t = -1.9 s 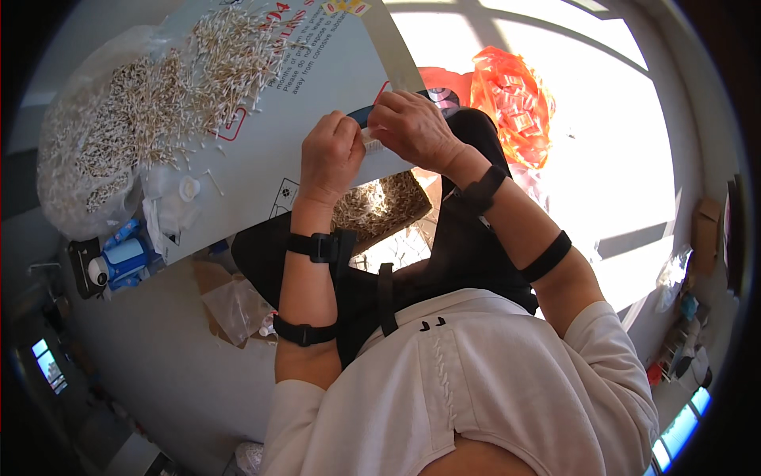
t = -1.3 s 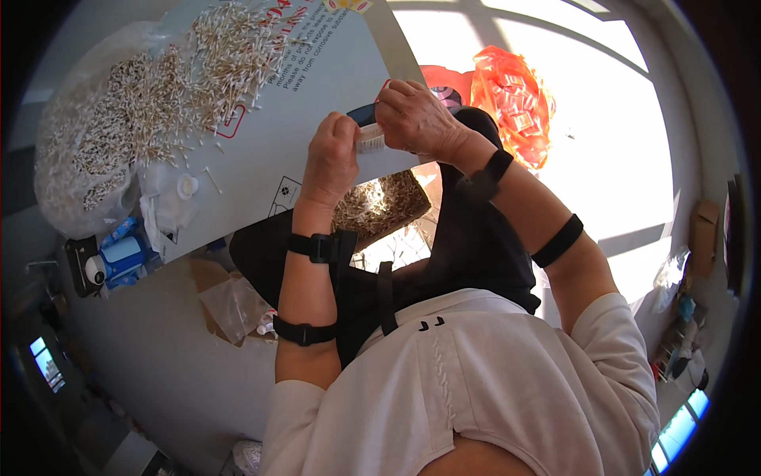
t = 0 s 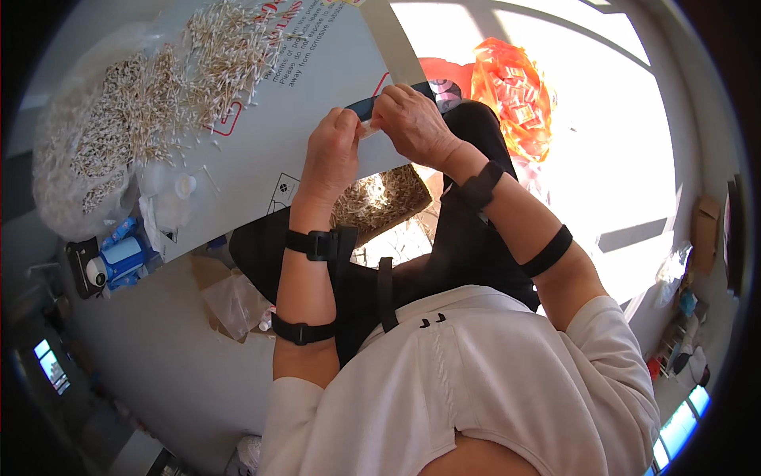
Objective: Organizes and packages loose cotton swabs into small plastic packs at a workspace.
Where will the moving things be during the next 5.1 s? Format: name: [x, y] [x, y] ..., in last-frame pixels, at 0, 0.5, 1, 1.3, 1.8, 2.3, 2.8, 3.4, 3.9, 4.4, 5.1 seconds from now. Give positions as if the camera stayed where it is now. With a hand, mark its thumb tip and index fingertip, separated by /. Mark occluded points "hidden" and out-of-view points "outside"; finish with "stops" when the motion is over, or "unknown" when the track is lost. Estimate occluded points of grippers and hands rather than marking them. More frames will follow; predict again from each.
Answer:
small plastic pack of cotton swabs: [369, 129] [351, 115] [364, 149] [364, 149] [364, 150] [363, 151] [369, 144] [371, 170] [368, 178] [375, 169] [370, 164]
left hand: [352, 134]/[350, 130] [340, 128]/[340, 127] [357, 122]/[340, 96] [391, 120]/[374, 87] [390, 126]/[370, 91] [332, 130]/[327, 136] [362, 147]/[354, 141] [388, 186]/[373, 158] [396, 189]/[384, 161] [382, 190]/[367, 156] [377, 188]/[359, 146]
right hand: [376, 128]/[382, 122] [366, 124]/[375, 117] [385, 173]/[388, 170] [387, 183]/[389, 178] [387, 189]/[389, 185] [385, 175]/[392, 175] [382, 161]/[391, 120] [378, 186]/[368, 151] [380, 188]/[364, 158] [376, 185]/[368, 156] [373, 182]/[369, 152]

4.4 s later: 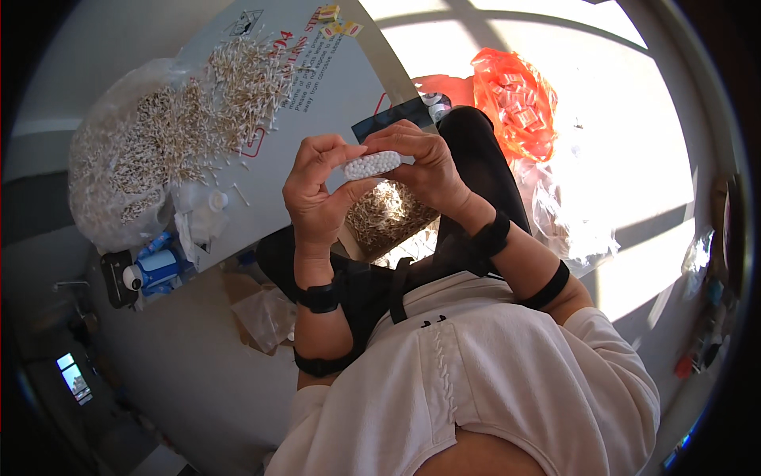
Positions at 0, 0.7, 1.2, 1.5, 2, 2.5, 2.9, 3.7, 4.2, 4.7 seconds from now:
small plastic pack of cotton swabs: [371, 164] [367, 160] [375, 169] [371, 162] [373, 167] [376, 163] [385, 159] stops
left hand: [377, 180]/[361, 153] [374, 180]/[355, 145] [376, 179]/[379, 154] [374, 174]/[362, 151] [383, 177]/[365, 155] [390, 171]/[375, 154] [388, 166]/[380, 150] [382, 158]/[387, 153] [371, 160]/[379, 151] [392, 167]/[392, 152]
right hand: [375, 179]/[365, 154] [372, 176]/[366, 152] [386, 147]/[375, 137] [386, 174]/[375, 144] [389, 172]/[378, 149] [390, 167]/[384, 149] [396, 163]/[393, 150] stops

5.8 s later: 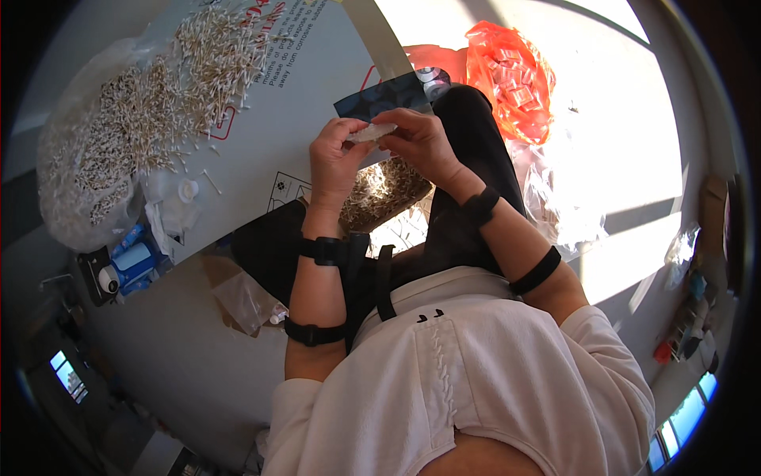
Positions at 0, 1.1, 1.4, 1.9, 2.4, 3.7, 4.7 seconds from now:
small plastic pack of cotton swabs: [371, 133] [375, 137] [380, 135] [378, 140] [380, 143] [373, 135] [366, 150]
left hand: [371, 143]/[366, 126] [368, 145]/[368, 131] [376, 142]/[372, 129] [363, 146]/[361, 141] [370, 148]/[363, 146] [362, 143]/[355, 119] [395, 166]/[369, 130]
right hand: [381, 140]/[372, 123] [387, 141]/[382, 128] [387, 141]/[383, 126] [391, 140]/[393, 134] [390, 148]/[395, 142] [389, 125]/[394, 124] [380, 160]/[370, 133]

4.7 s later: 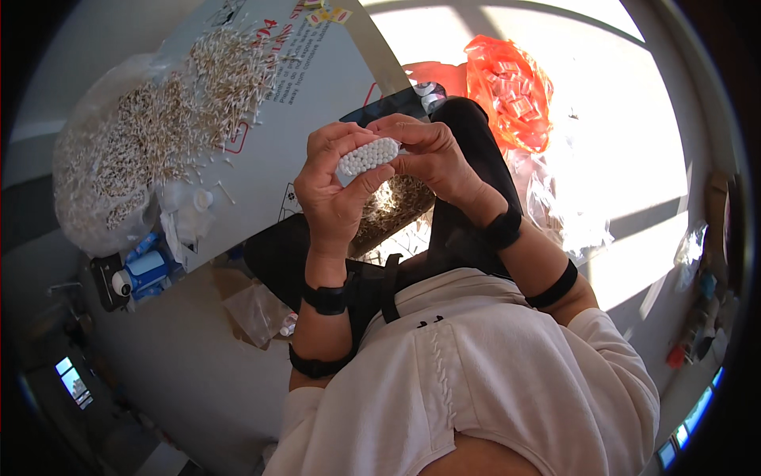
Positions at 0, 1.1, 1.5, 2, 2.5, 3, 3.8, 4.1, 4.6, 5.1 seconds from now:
small plastic pack of cotton swabs: [367, 157] [369, 166] [389, 141] [387, 164] [498, 89] hidden hidden hidden hidden hidden
left hand: [394, 170]/[370, 138] [392, 179]/[380, 148] [351, 165]/[337, 120] [385, 175]/[386, 148] [378, 159]/[359, 119] [324, 162]/[319, 160] [208, 209]/[201, 206] [215, 192]/[212, 191] [199, 222]/[197, 225] [210, 225]/[211, 230]
right hand: [381, 166]/[371, 142] [383, 176]/[371, 151] [391, 135]/[389, 140] [393, 141]/[388, 152] [500, 92]/[490, 97] [447, 114]/[438, 115] [418, 147]/[414, 145] stops

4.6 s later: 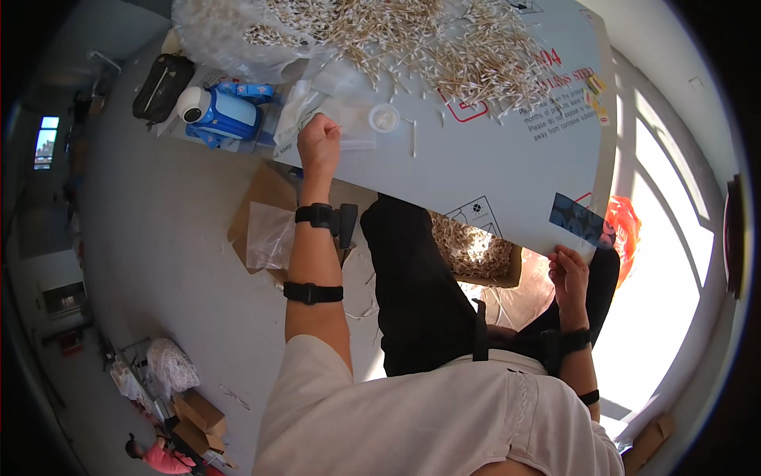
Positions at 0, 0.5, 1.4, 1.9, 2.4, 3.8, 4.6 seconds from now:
empty clear zip bag: [352, 138] [356, 142] [524, 277] [555, 281] [570, 282] [614, 249] [604, 236]
left hand: [340, 127]/[335, 127] [340, 137]/[335, 143] [521, 262]/[515, 259] [545, 247]/[541, 248] [562, 269]/[556, 273] [607, 237]/[610, 235] [599, 221]/[606, 219]
right hand: [561, 252]/[558, 246] [561, 253]/[558, 247] [523, 290]/[524, 263] [559, 265]/[557, 266] [585, 269]/[589, 266] [605, 257]/[599, 260] [599, 238]/[595, 241]

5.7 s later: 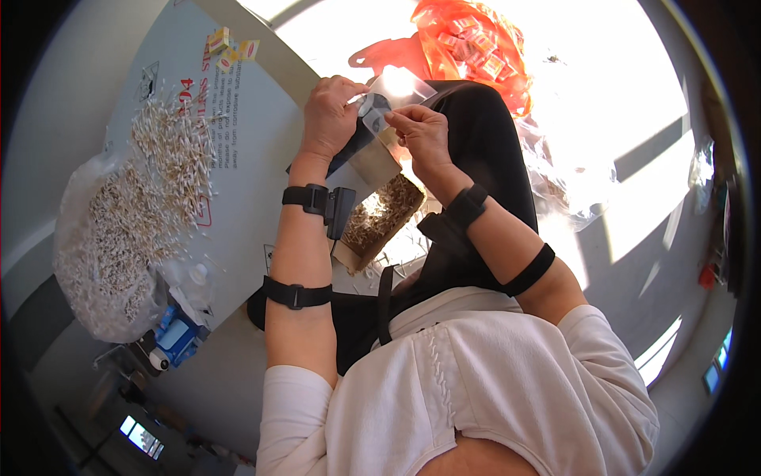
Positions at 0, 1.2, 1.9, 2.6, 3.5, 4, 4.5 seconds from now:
white tissue: [184, 300] [190, 303] [171, 271] [319, 70] [277, 115] [260, 137] [270, 245]
left hand: [359, 98]/[366, 87] [203, 293]/[201, 292] [183, 287]/[174, 284] [329, 106]/[333, 104] [380, 221]/[379, 219] [277, 145]/[261, 137] [289, 247]/[268, 243]
right hand: [383, 111]/[386, 117] [382, 112]/[398, 128] [386, 118]/[399, 128] [371, 128]/[382, 139] [381, 118]/[391, 132] [390, 113]/[398, 128] [385, 111]/[397, 123]

